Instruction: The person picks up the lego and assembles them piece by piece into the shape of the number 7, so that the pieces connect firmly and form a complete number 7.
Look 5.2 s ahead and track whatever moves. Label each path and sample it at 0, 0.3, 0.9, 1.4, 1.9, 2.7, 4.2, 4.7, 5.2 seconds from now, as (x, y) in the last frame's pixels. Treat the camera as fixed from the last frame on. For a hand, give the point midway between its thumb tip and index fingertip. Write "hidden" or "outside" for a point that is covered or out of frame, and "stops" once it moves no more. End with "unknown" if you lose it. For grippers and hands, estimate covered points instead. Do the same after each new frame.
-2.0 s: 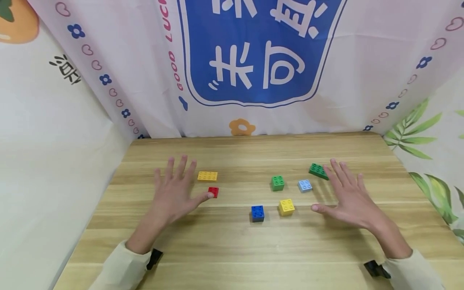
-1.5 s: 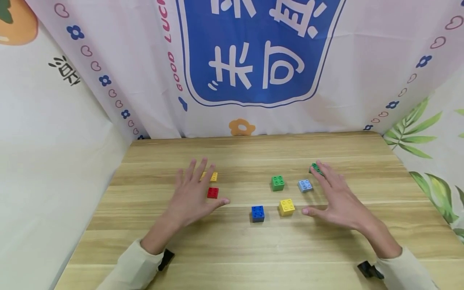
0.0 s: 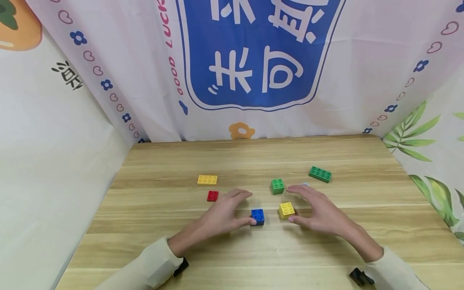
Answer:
dark blue square brick: (257, 217) (257, 217) (259, 215) (263, 206) (265, 204) (265, 205) (267, 209) stops
yellow square brick: (286, 210) (286, 210) (285, 210) (282, 200) (278, 194) (271, 194) (267, 198) stops
right hand: (281, 203) (280, 207) (277, 209) (275, 199) (269, 193) (263, 193) (260, 197) stops

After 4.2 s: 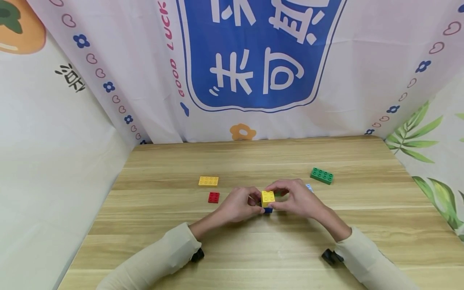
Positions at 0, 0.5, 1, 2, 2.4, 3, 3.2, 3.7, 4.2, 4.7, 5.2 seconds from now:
right hand: (261, 198) (261, 199) (260, 200) (260, 200) (260, 199) (269, 192) (272, 188) (272, 186) (271, 187) (272, 185) (271, 181)

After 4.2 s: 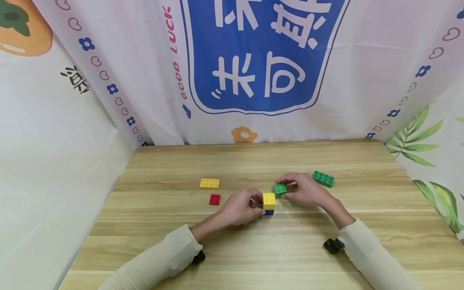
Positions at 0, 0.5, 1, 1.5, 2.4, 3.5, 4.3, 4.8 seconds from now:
green square brick: (280, 190) (280, 190) (280, 184) (276, 185) (270, 193) stops
right hand: (272, 190) (273, 187) (272, 183) (269, 185) (262, 192) stops

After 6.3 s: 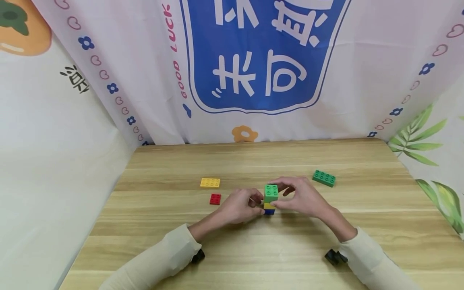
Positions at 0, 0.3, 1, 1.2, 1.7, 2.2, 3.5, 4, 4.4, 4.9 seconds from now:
long yellow plate: (210, 183) (210, 183) (210, 183) (210, 183) (210, 183) (211, 182) (219, 175) (233, 174) (243, 175) (253, 176)
left hand: (257, 206) (250, 198) (215, 181) (210, 179) (206, 179) (203, 181) (210, 177) (223, 177) (233, 178) (242, 179)

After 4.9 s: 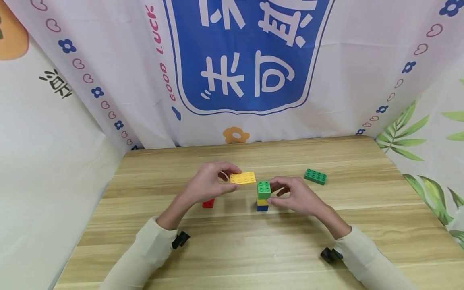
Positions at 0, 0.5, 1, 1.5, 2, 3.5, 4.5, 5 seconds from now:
long yellow plate: (243, 178) (251, 182) (256, 184) stops
left hand: (234, 181) (242, 184) (247, 186) (249, 187) (250, 186) (249, 188) stops

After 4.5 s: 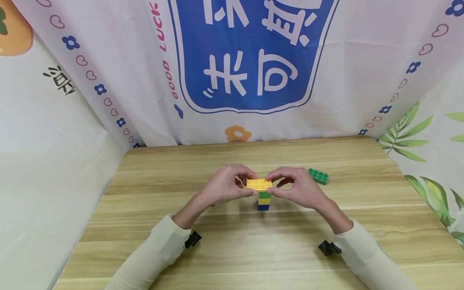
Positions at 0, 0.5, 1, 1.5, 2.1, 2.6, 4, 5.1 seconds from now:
small red square plate: (211, 204) (211, 204) (211, 204) (211, 204) (211, 204) (209, 200) (223, 187) (241, 185)
left hand: (250, 187) (249, 188) (241, 186) (215, 190) (207, 196) (204, 200) (219, 189) (237, 186)

